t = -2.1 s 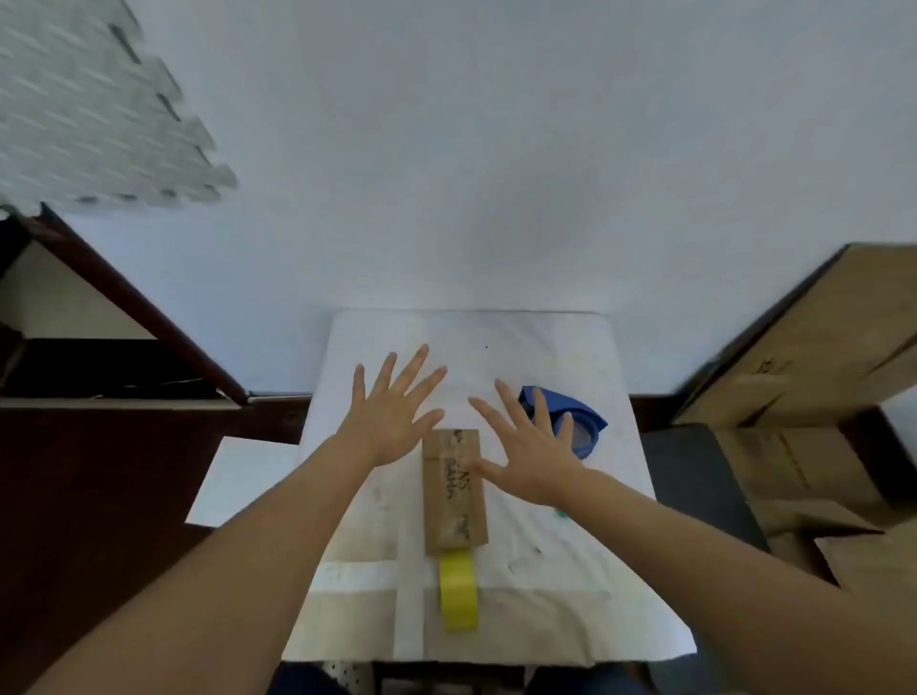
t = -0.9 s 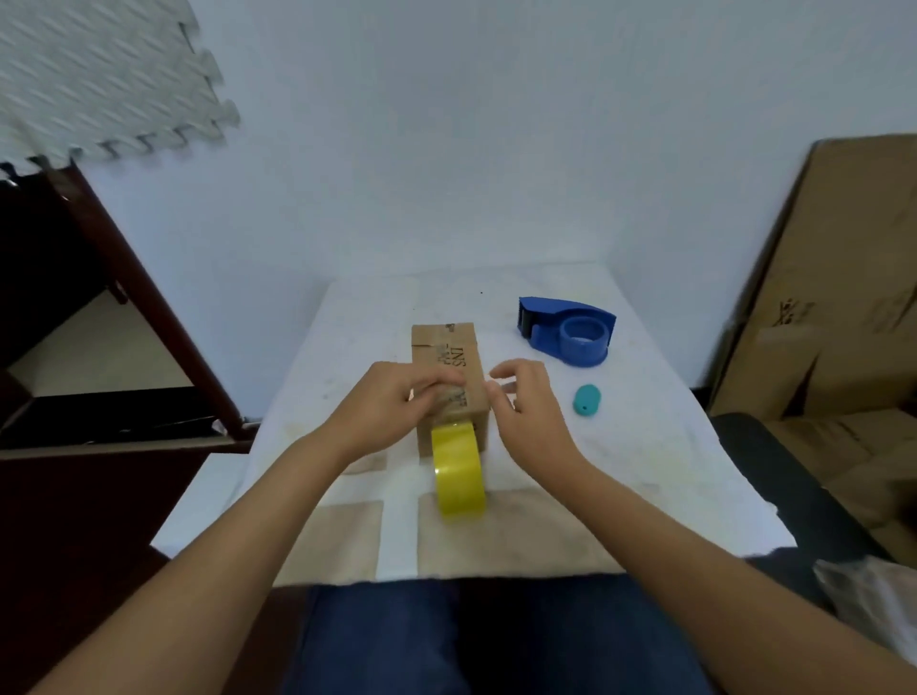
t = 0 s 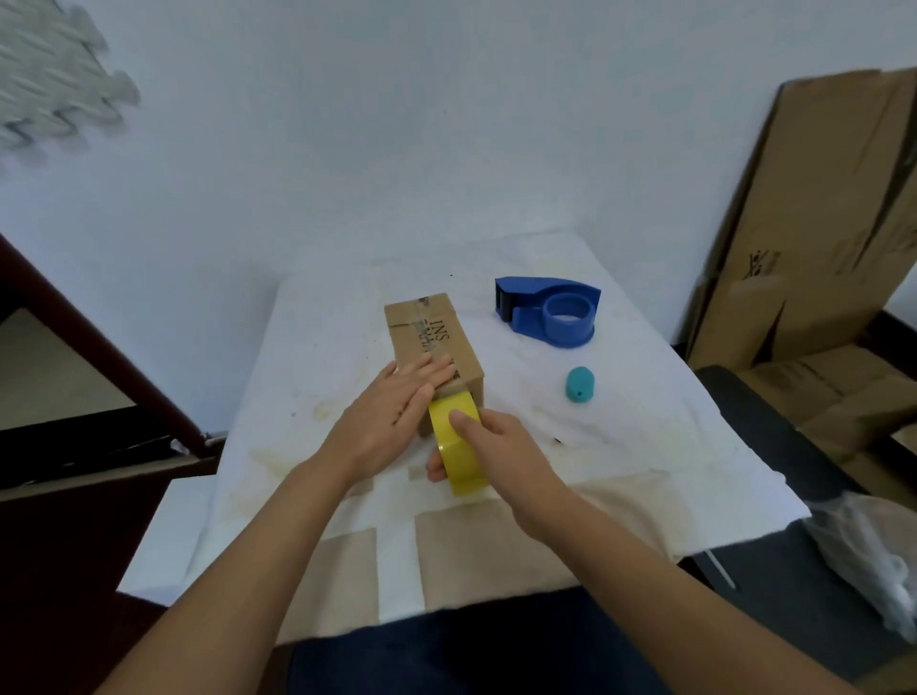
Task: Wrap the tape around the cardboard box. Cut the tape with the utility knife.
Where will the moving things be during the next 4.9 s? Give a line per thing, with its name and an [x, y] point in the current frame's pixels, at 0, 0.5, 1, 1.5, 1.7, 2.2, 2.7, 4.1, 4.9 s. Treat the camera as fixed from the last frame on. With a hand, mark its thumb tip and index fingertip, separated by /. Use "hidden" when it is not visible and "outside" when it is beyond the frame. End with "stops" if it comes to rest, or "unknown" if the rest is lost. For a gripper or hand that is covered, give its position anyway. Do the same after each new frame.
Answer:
yellow tape roll: [458, 443] [466, 475] [466, 479] [465, 478] [464, 477] [461, 468] [461, 464] [461, 464] [450, 463]
small teal utility knife: [579, 384] [579, 384] [579, 384] [579, 384] [579, 384] [579, 384] [571, 375] [497, 336] [451, 362]
left hand: [430, 384]/[456, 365] [428, 382]/[456, 365] [451, 375]/[453, 359] [458, 386]/[455, 370] [460, 388]/[458, 374] [459, 394]/[458, 371] [460, 396]/[457, 368] [431, 347]/[437, 341] [449, 403]/[468, 435]
right hand: [456, 412]/[436, 429] [461, 425]/[440, 453] [463, 429]/[443, 448] [458, 423]/[437, 450] [458, 421]/[435, 449] [466, 407]/[455, 445] [558, 383]/[570, 363] [492, 331]/[489, 342] [445, 356]/[447, 359]

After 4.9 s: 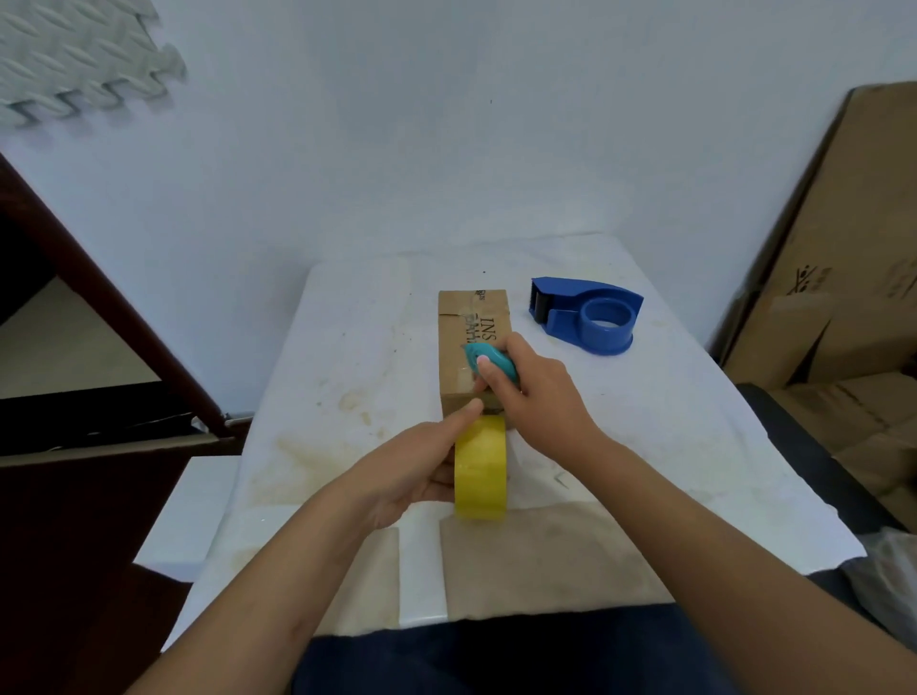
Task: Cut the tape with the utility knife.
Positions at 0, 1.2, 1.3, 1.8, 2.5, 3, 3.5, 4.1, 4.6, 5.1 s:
yellow tape roll: [480, 467] [475, 490] [476, 487] [470, 490] [486, 495] [483, 494] [485, 494] [474, 509] [470, 525] [508, 467]
small teal utility knife: [490, 363] [488, 357] [489, 357] [495, 352] [500, 407] [487, 416] [487, 416] [512, 363] [512, 399] [569, 388]
left hand: [484, 404]/[501, 440] [486, 423]/[486, 463] [488, 425]/[490, 460] [476, 434]/[491, 442] [483, 440]/[492, 440] [476, 437]/[486, 441] [476, 437]/[484, 440] [490, 447]/[492, 445] [485, 456]/[488, 458] [507, 418]/[511, 412]
right hand: [483, 356]/[484, 359] [479, 348]/[479, 344] [479, 348]/[479, 343] [484, 344]/[480, 348] [490, 410]/[487, 405] [481, 411]/[470, 397] [480, 412]/[471, 391] [508, 365]/[506, 366] [488, 400]/[472, 382] [528, 373]/[523, 391]

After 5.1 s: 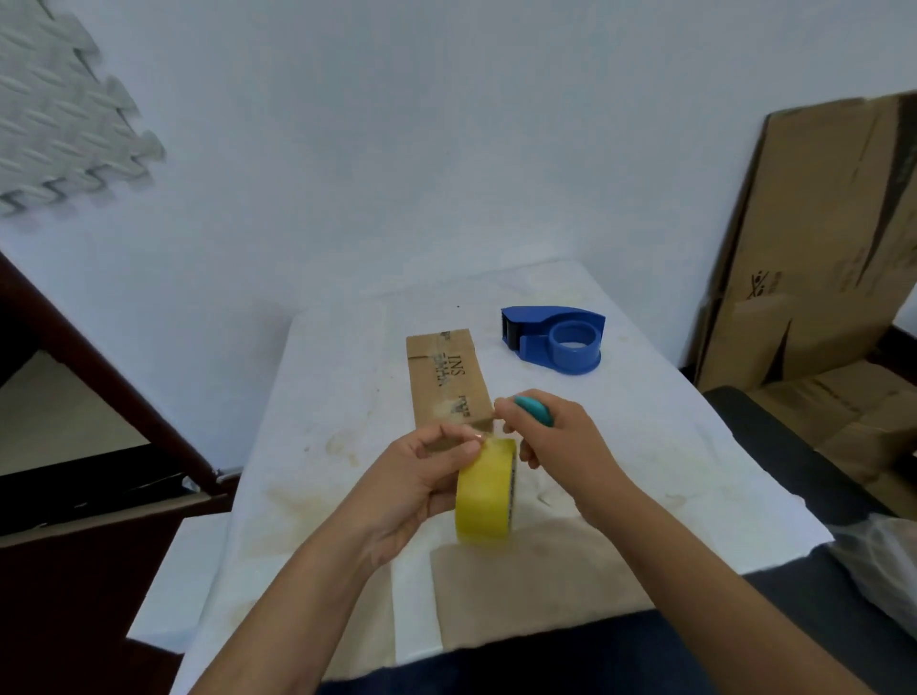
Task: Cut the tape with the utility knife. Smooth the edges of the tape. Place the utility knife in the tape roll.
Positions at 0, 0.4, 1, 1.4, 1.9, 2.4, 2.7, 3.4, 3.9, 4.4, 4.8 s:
yellow tape roll: [486, 490] [571, 463] [593, 422] [595, 418] [595, 418] [595, 418] [595, 418] [595, 418] [593, 417] [593, 412] [561, 412]
small teal utility knife: [532, 410] [603, 415] [568, 390] [565, 372] [504, 391] [505, 392] [504, 392] [504, 392] [601, 404] [615, 418] [613, 411]
small cardboard box: [449, 394] [449, 394] [449, 394] [449, 394] [448, 398] [448, 397] [447, 396] [449, 396] [439, 368] stops
left hand: [481, 444]/[485, 437] [553, 411]/[563, 407] [436, 381]/[458, 372] [452, 415]/[469, 401] [470, 422]/[462, 412] [470, 434]/[463, 409] [466, 457]/[466, 409] [449, 451]/[471, 405] [435, 403]/[450, 362] [511, 397]/[529, 355] [496, 383]/[532, 371]
right hand: [498, 399]/[495, 417] [563, 402]/[564, 401] [556, 388]/[563, 384] [542, 362]/[538, 363] [480, 387]/[479, 386] [478, 388]/[479, 385] [479, 387]/[479, 385] [478, 387]/[479, 388] [579, 406]/[580, 400] [597, 424]/[592, 409] [578, 415]/[575, 410]

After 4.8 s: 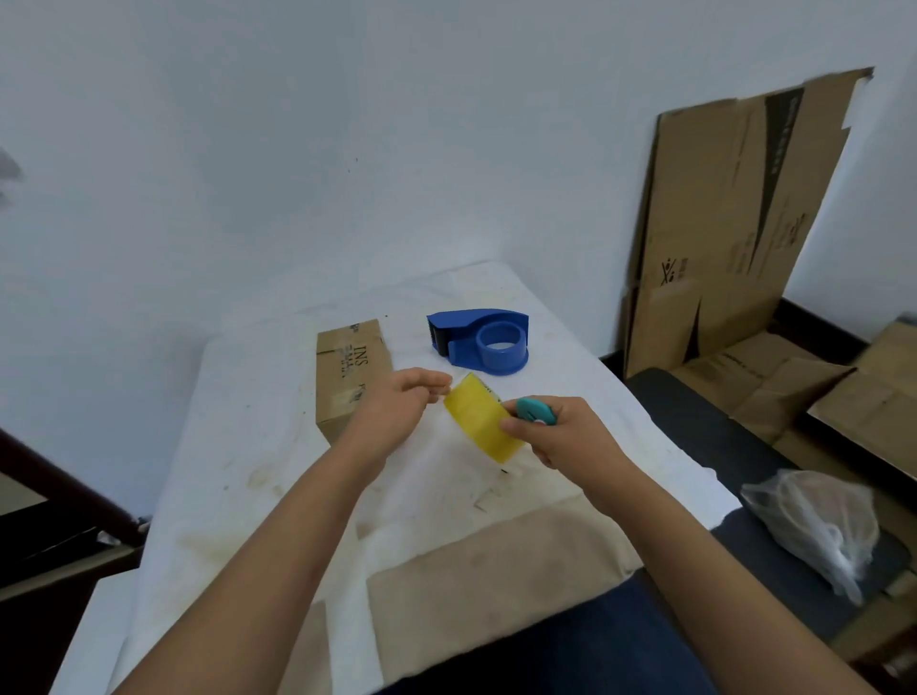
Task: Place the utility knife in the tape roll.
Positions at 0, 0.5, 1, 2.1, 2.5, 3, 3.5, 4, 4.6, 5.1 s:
yellow tape roll: [484, 418] [480, 439] [493, 454] [494, 468] [498, 464] [502, 466] [505, 462] [508, 459] [508, 461] [498, 458]
small teal utility knife: [536, 411] [530, 428] [512, 410] [521, 425] [526, 412] [538, 399] [542, 402] [530, 407] [528, 404] [525, 417]
left hand: [421, 395]/[455, 379] [453, 390]/[453, 394] [469, 406]/[475, 406] [488, 412]/[488, 412] [480, 420]/[491, 408] [478, 413]/[462, 390] [480, 429]/[489, 410] [486, 421]/[486, 401] [492, 416]/[490, 414] [470, 412]/[471, 404]
right hand: [502, 419]/[500, 413] [494, 433]/[489, 427] [473, 414]/[479, 395] [478, 424]/[484, 408] [490, 413]/[490, 404] [505, 398]/[515, 384] [510, 402]/[504, 399] [506, 408]/[494, 391] [501, 406]/[498, 394] [487, 415]/[501, 421]

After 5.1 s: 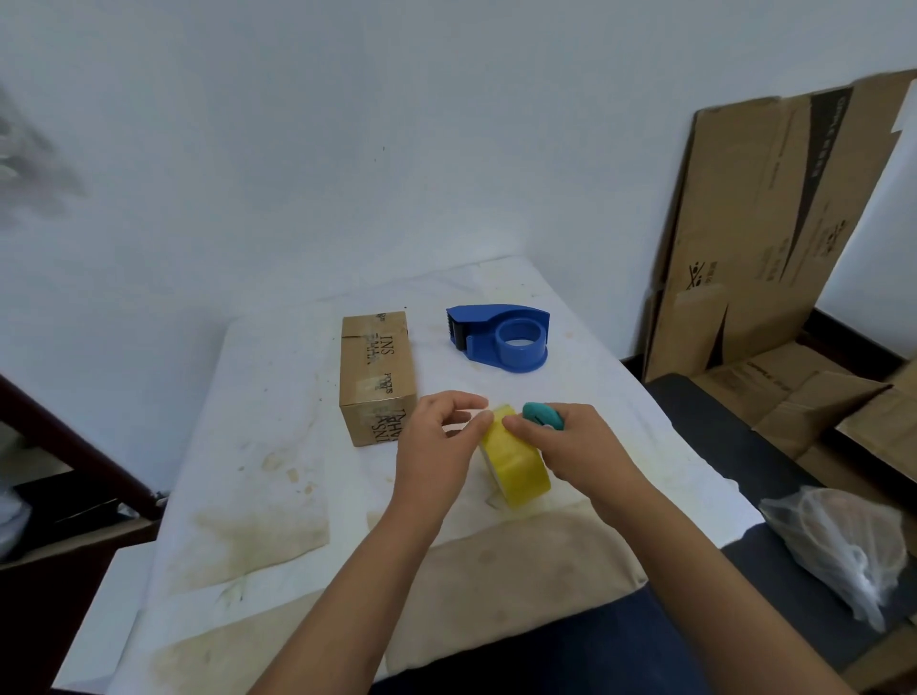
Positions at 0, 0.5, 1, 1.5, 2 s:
yellow tape roll: [513, 456] [526, 423] [551, 404] [566, 410] [566, 410]
small teal utility knife: [543, 416] [559, 407] [572, 416] [579, 358] [565, 416]
left hand: [486, 407]/[488, 400] [514, 400]/[504, 392] [522, 395]/[518, 399] [474, 398]/[489, 385] [460, 399]/[475, 387]
right hand: [505, 411]/[518, 418] [526, 410]/[535, 419] [551, 412]/[548, 392] [582, 358]/[575, 366] [568, 361]/[548, 369]

